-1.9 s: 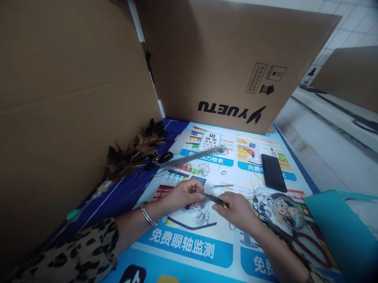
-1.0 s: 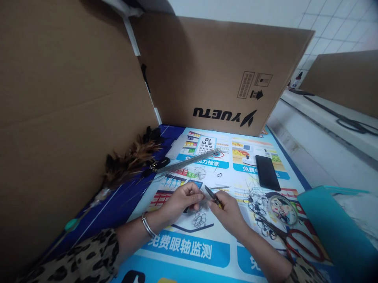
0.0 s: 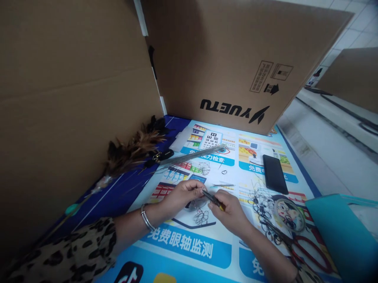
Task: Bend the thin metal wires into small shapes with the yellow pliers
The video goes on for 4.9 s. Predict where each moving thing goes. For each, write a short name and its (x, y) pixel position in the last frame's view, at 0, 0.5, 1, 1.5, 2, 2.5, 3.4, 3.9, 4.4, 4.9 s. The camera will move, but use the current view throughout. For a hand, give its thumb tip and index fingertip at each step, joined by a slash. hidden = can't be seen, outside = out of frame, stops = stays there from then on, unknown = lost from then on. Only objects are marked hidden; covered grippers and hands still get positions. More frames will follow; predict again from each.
left hand: (205, 191)/(205, 193) (208, 193)/(208, 194) (201, 185)/(200, 187) (202, 189)/(203, 190) (202, 189)/(204, 191) (202, 189)/(202, 192) (202, 188)/(201, 191) stops
right hand: (212, 204)/(217, 210) (207, 209)/(209, 213) (219, 200)/(222, 204) (215, 206)/(218, 209) (215, 205)/(216, 207) (215, 205)/(216, 206) (214, 205)/(216, 206) (213, 206)/(215, 207) (211, 206)/(216, 208) (213, 205)/(219, 208)

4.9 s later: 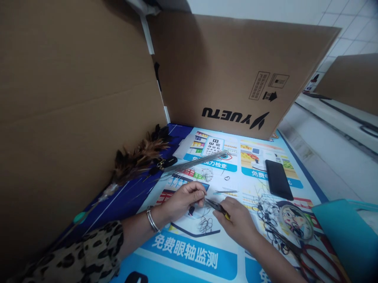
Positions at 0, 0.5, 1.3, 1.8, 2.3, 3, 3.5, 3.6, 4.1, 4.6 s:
yellow-handled pliers: (220, 208) (219, 210) (219, 210) (219, 209) (219, 212) (216, 214) stops
thin metal wire piece: (205, 197) (205, 200) (206, 200) (205, 200) (205, 201) (203, 205) (202, 206) (201, 206) (203, 202) (202, 208)
left hand: (205, 192)/(203, 195) (206, 196)/(204, 200) (206, 197)/(208, 199) (207, 205)/(206, 201) (204, 195)/(206, 201) (206, 195)/(205, 203) (207, 196)/(205, 203) (207, 196)/(204, 203) (206, 193)/(204, 199) (206, 196)/(203, 202)
right hand: (217, 212)/(223, 215) (216, 213)/(220, 215) (216, 213)/(221, 217) (216, 212)/(222, 217) (214, 214)/(221, 219) (212, 218)/(213, 217) (212, 218)/(216, 218) stops

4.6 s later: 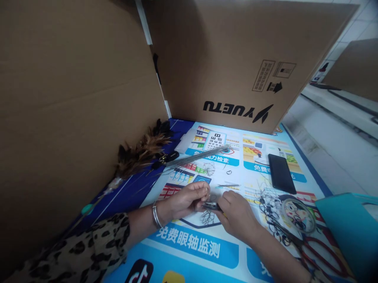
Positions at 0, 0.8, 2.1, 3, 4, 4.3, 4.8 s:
yellow-handled pliers: (217, 207) (223, 200) (223, 198) (223, 199) (224, 200) (224, 200) (227, 195)
thin metal wire piece: (204, 201) (209, 192) (211, 190) (210, 191) (211, 193) (212, 193) (210, 188)
left hand: (209, 190)/(205, 195) (209, 190)/(207, 191) (209, 197)/(211, 198) (208, 200)/(212, 202) (209, 202)/(210, 204) (209, 201)/(210, 203) (206, 187)/(204, 187)
right hand: (215, 211)/(220, 209) (220, 204)/(225, 207) (224, 202)/(225, 202) (224, 203)/(224, 203) (227, 203)/(225, 203) (227, 204)/(226, 204) (228, 200)/(228, 198)

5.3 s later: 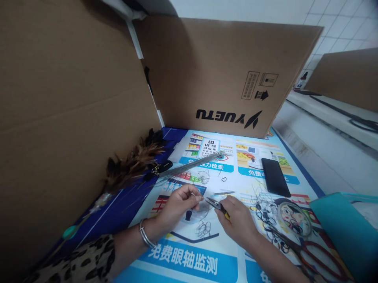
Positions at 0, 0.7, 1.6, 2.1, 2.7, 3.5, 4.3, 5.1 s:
thin metal wire piece: (203, 197) (203, 204) (203, 203) (203, 204) (203, 207) (203, 209) (202, 204) (202, 204)
left hand: (201, 197)/(199, 197) (203, 202)/(202, 201) (202, 202)/(199, 201) (203, 203)/(199, 202) (203, 205)/(199, 203) (201, 207)/(197, 203) (201, 203)/(197, 202) (202, 204)/(198, 204)
right hand: (221, 210)/(221, 211) (221, 212)/(222, 213) (220, 213)/(221, 212) (220, 214)/(221, 214) stops

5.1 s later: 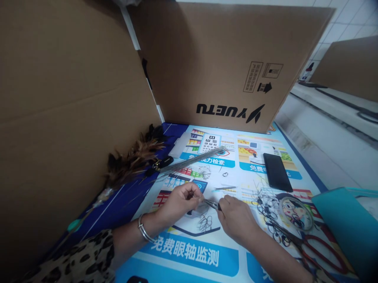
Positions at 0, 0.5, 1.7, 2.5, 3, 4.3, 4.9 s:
left hand: (204, 198)/(199, 198) (203, 198)/(199, 198) (203, 195)/(207, 200) (200, 190)/(204, 192) (196, 196)/(199, 202) (199, 196)/(200, 202) (201, 196)/(202, 202)
right hand: (220, 210)/(221, 210) (220, 210)/(221, 211) (220, 209)/(222, 209) (219, 208)/(225, 211) (220, 209)/(221, 210) (217, 212)/(224, 217) (214, 219)/(220, 223)

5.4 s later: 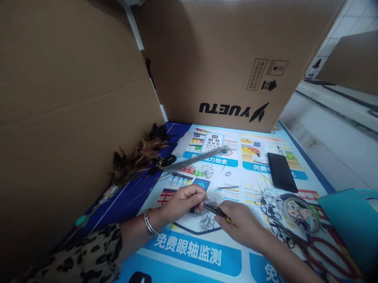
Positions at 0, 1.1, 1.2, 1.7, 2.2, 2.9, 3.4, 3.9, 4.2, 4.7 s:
yellow-handled pliers: (219, 211) (228, 198) (228, 198) (229, 200) (223, 203) (227, 198) (229, 211) (227, 207) (224, 206) (223, 208)
thin metal wire piece: (204, 203) (212, 202) (212, 203) (214, 208) (212, 209) (198, 190) (198, 187) (194, 182) stops
left hand: (204, 196)/(205, 201) (209, 201)/(213, 201) (210, 206)/(213, 203) (210, 214)/(213, 205) (209, 211)/(207, 213) (197, 185)/(197, 191) (197, 182)/(197, 190) (193, 178)/(195, 187) stops
right hand: (218, 217)/(223, 220) (220, 204)/(222, 206) (221, 205)/(222, 207) (221, 208)/(219, 207) (216, 212)/(215, 211) (222, 204)/(223, 200) (229, 216)/(235, 216) (226, 209)/(235, 216) (221, 208)/(229, 212) (221, 211)/(229, 217)

